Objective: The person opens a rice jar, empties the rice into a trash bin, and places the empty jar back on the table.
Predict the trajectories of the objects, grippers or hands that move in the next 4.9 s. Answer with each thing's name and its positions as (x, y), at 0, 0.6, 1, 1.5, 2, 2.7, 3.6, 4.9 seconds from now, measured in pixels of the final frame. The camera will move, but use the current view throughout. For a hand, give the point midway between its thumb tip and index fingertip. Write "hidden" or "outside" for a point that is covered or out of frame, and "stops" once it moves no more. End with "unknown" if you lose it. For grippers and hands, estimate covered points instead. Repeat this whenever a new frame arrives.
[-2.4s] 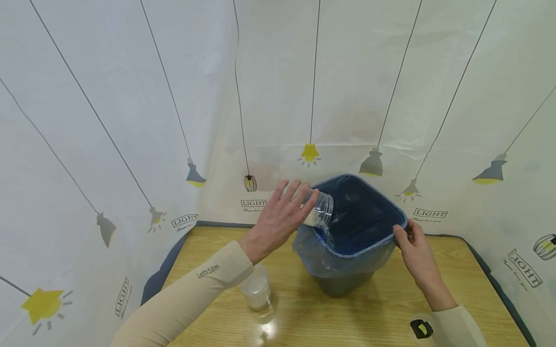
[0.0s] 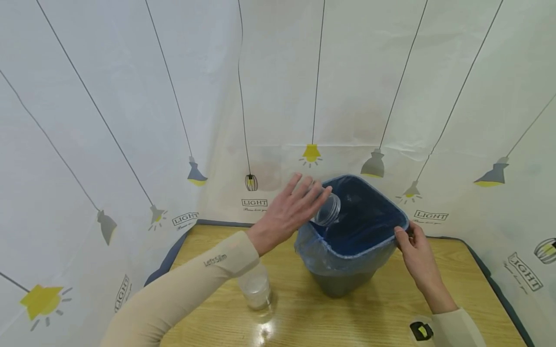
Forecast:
clear plastic jar: (318, 202) (319, 204) (322, 205) (319, 202) (318, 203) (306, 205) (273, 219) (218, 254)
left hand: (314, 196) (320, 196) (321, 198) (318, 198) (313, 197) (302, 203) (274, 217) (226, 250)
right hand: (396, 221) (395, 221) (395, 221) (394, 221) (393, 220) (393, 221) (396, 225) (399, 237)

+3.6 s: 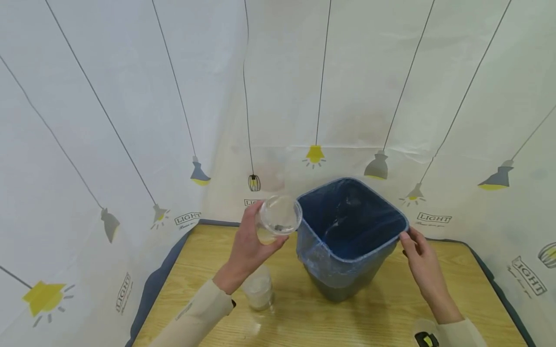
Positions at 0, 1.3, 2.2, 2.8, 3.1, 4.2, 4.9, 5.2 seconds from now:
clear plastic jar: (276, 219) (221, 254) (214, 271) (214, 275) stops
left hand: (277, 217) (228, 250) (217, 268) (215, 273) (210, 271) (249, 289) (260, 281) (262, 280)
right hand: (400, 227) (403, 239) (388, 259) (396, 255) (400, 251) (395, 251) stops

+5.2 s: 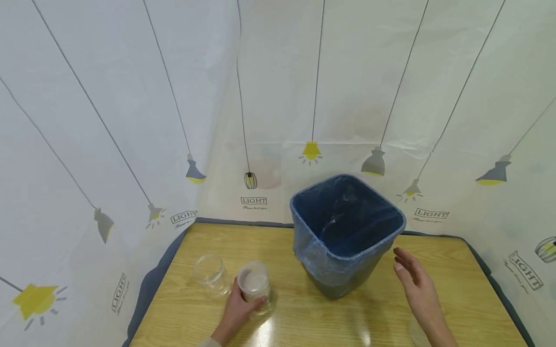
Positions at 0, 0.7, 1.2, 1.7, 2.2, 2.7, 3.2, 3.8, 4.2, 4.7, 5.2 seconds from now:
clear plastic jar of rice: (254, 283) (255, 265) (264, 248) (286, 244) (303, 248) (312, 251) (316, 259) (315, 266) (317, 271) stops
clear plastic jar lid: (253, 276) (256, 259) (266, 239) (297, 238) (319, 243) (329, 245) (336, 250) (334, 254) (335, 258) stops
left hand: (259, 278) (261, 260) (269, 246) (289, 241) (304, 244) (312, 246) (313, 255) (313, 262) (317, 269) stops
right hand: (391, 249) (393, 247) (394, 240) (372, 232) (339, 230) (322, 232) (325, 238) (321, 238) (322, 246) stops

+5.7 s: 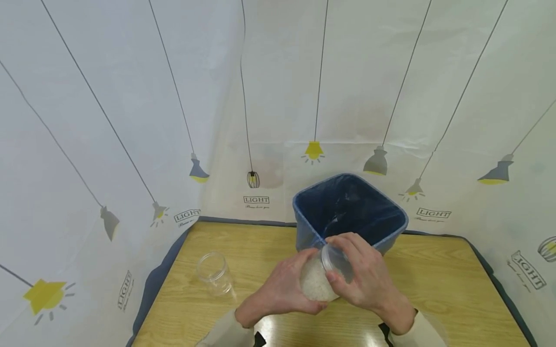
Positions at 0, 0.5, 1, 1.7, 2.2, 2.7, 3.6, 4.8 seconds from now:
left hand: (322, 272) (321, 274) (323, 276) (325, 279) (327, 276) (325, 270) (327, 265) (323, 260)

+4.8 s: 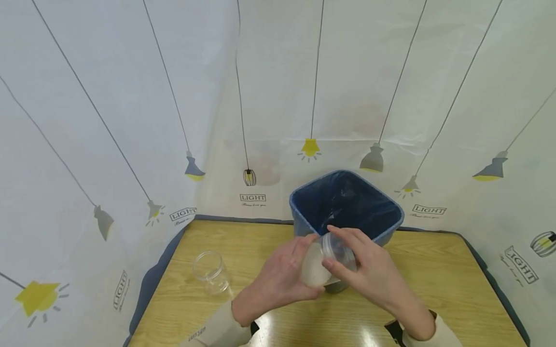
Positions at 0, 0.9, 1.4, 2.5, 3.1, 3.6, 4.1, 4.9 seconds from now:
right hand: (324, 240) (327, 253) (326, 236) (333, 236) (332, 247) (334, 255) (332, 234) (330, 250)

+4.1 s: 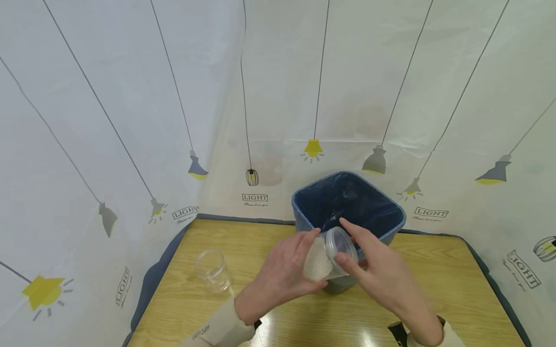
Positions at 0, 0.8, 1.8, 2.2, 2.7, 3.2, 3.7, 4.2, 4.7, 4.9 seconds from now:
right hand: (334, 234) (332, 250) (331, 245) (331, 237) (330, 243) (334, 243) (329, 240) (329, 252) (325, 238) (325, 243)

